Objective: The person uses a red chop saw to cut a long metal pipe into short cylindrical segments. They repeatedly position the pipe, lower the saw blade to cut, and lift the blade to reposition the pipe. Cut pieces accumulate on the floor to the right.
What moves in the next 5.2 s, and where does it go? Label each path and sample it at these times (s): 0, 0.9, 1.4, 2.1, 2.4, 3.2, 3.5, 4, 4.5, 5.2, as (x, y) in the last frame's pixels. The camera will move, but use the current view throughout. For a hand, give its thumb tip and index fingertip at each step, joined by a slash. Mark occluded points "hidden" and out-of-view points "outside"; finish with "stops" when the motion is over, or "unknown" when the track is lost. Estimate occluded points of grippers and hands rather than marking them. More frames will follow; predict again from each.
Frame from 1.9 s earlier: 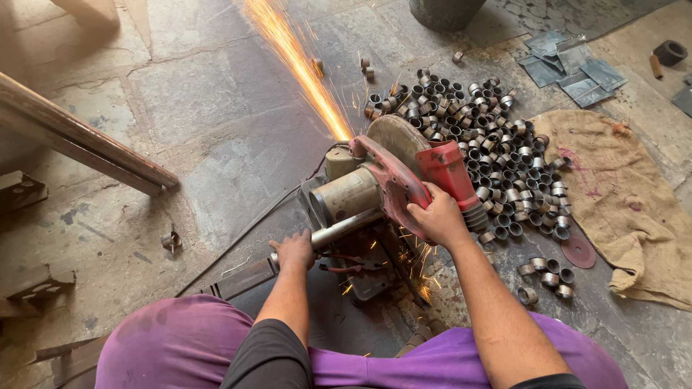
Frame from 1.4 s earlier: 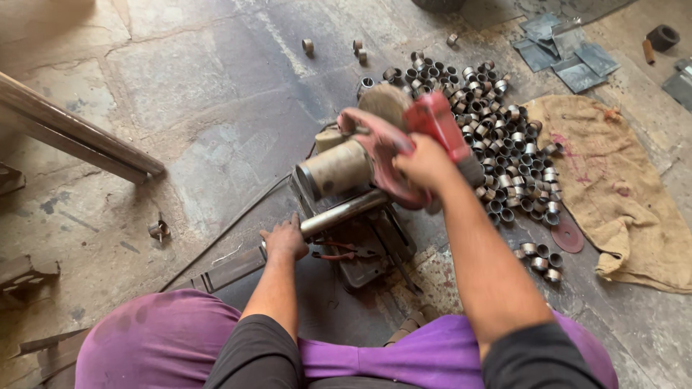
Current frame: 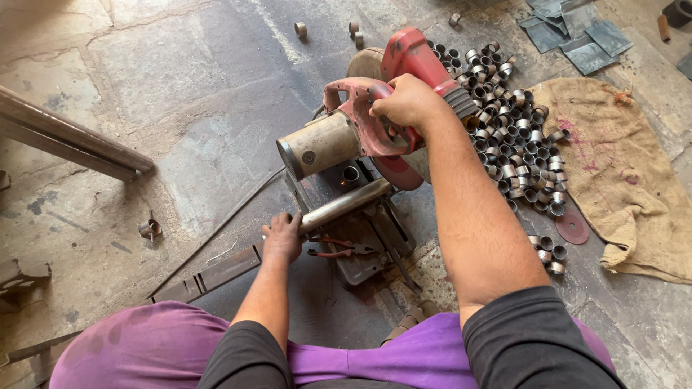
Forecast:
red chop saw: (374, 121) (378, 133) (381, 138) (379, 139) (379, 141) (381, 146) (381, 147) (381, 151) (381, 154) (384, 161)
right hand: (376, 113)/(380, 109) (384, 134)/(387, 131) (385, 140)/(390, 130) (387, 142)/(393, 133) (389, 144)/(394, 135) (390, 151)/(395, 141) (390, 153)/(396, 139) (392, 160)/(399, 145) (393, 167)/(400, 149) (396, 175)/(403, 158)

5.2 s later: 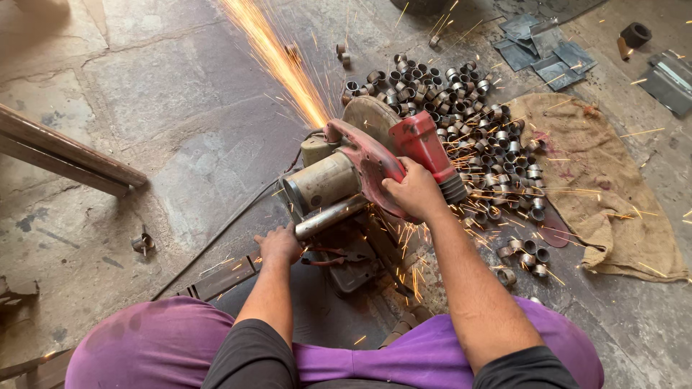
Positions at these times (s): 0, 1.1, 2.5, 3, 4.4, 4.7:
red chop saw: (373, 169) (375, 175) (372, 168) (358, 125) (354, 133) (358, 143)
left hand: (301, 246)/(292, 226) (300, 249)/(291, 227) (294, 246)/(292, 224) (296, 242)/(291, 225) (303, 232)/(293, 218) (304, 233)/(294, 219)
right hand: (385, 182)/(391, 165) (386, 194)/(392, 176) (384, 185)/(391, 163) (359, 113)/(364, 112) (360, 129)/(364, 126) (365, 146)/(368, 136)

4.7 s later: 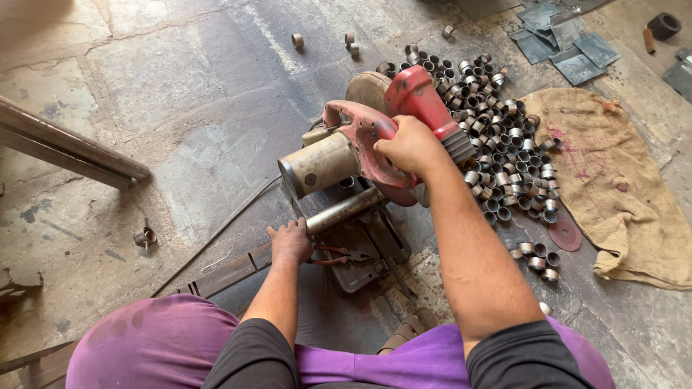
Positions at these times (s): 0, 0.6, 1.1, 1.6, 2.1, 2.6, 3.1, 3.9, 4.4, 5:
red chop saw: (373, 145) (374, 148) (375, 149) (375, 149) (377, 152) (377, 155) (379, 158) (380, 167) (381, 171) (383, 176)
right hand: (380, 148)/(383, 137) (380, 151)/(386, 141) (382, 152)/(388, 143) (381, 153)/(388, 146) (382, 158)/(389, 144) (383, 161)/(391, 146) (385, 166)/(394, 150) (388, 180)/(395, 161) (391, 189)/(399, 170) (393, 196)/(400, 177)

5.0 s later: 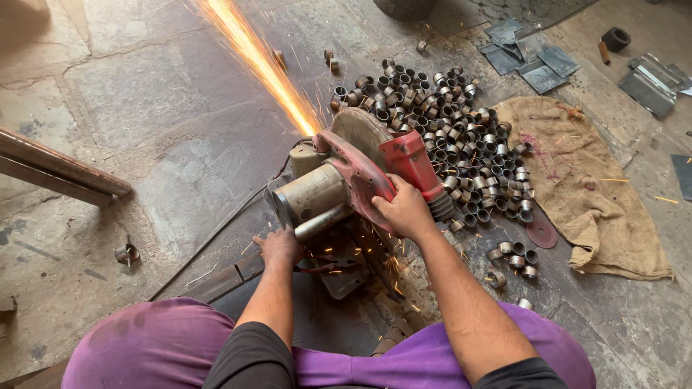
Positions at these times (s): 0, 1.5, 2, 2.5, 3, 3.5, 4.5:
red chop saw: (363, 180) (350, 143) (342, 141) (346, 146) (349, 153) (349, 154) (349, 160)
left hand: (299, 247)/(289, 231) (285, 251)/(289, 223) (301, 240)/(294, 212) (297, 240)/(289, 222) stops
right hand: (374, 199)/(380, 181) (350, 140)/(352, 137) (346, 138)/(347, 135) (350, 148)/(351, 144) (348, 159)/(353, 146) (350, 161)/(355, 148) (353, 167)/(361, 155)

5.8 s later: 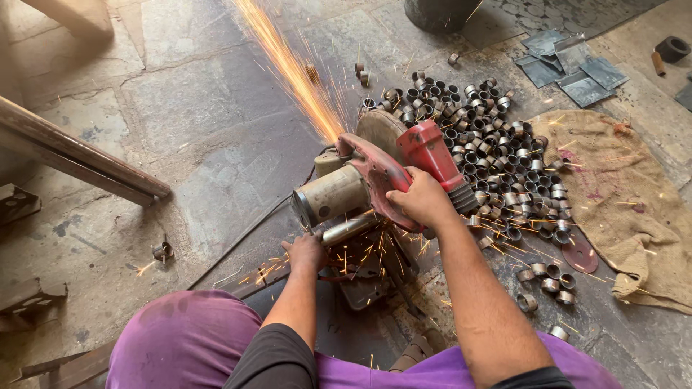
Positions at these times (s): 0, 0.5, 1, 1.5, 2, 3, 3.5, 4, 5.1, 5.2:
red chop saw: (383, 180) (383, 184) (384, 187) (385, 190) (387, 192) (390, 194) (395, 196) (381, 160) (381, 172) (381, 171)
left hand: (320, 251)/(320, 236) (321, 252)/(321, 238) (327, 255)/(323, 238) (324, 256)/(319, 245) (326, 255)/(317, 245) (330, 258)/(319, 242) (332, 256)/(322, 242) (323, 261)/(327, 241) (337, 253)/(334, 227) (337, 253)/(334, 230)
right hand: (389, 196)/(397, 176) (391, 202)/(399, 183) (394, 208)/(399, 188) (397, 213)/(403, 193) (399, 217)/(405, 196) (402, 220)/(410, 199) (409, 226)/(414, 205) (388, 162)/(383, 137) (388, 176)/(379, 148) (388, 175)/(380, 147)

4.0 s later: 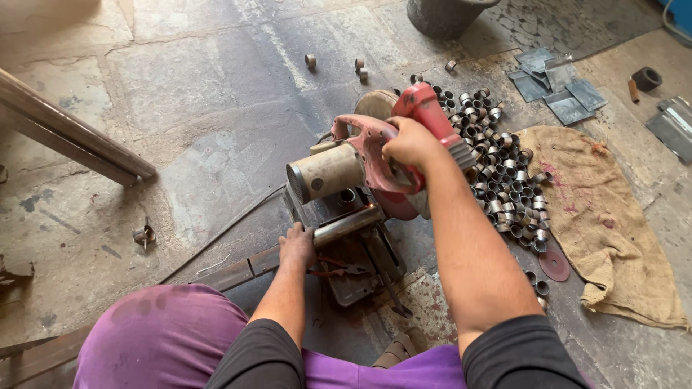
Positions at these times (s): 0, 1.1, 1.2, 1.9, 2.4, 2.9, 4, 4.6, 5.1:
red chop saw: (378, 153) (379, 164) (379, 163) (380, 165) (381, 165) (381, 169) (380, 177) (382, 183) (383, 188)
left hand: (307, 252)/(311, 233) (321, 245)/(320, 219) (322, 245)/(320, 221) (318, 244)/(321, 227) (322, 247)/(320, 229) (321, 243)/(319, 222) (319, 243)/(318, 232) (318, 243)/(319, 234) (325, 244)/(323, 231)
right hand: (387, 156)/(382, 130) (386, 169)/(379, 141) (386, 168)/(379, 140) (386, 171)/(384, 143) (388, 173)/(388, 142) (388, 176)/(389, 145) (391, 190)/(393, 157) (392, 199)/(396, 164) (393, 207)/(396, 174)

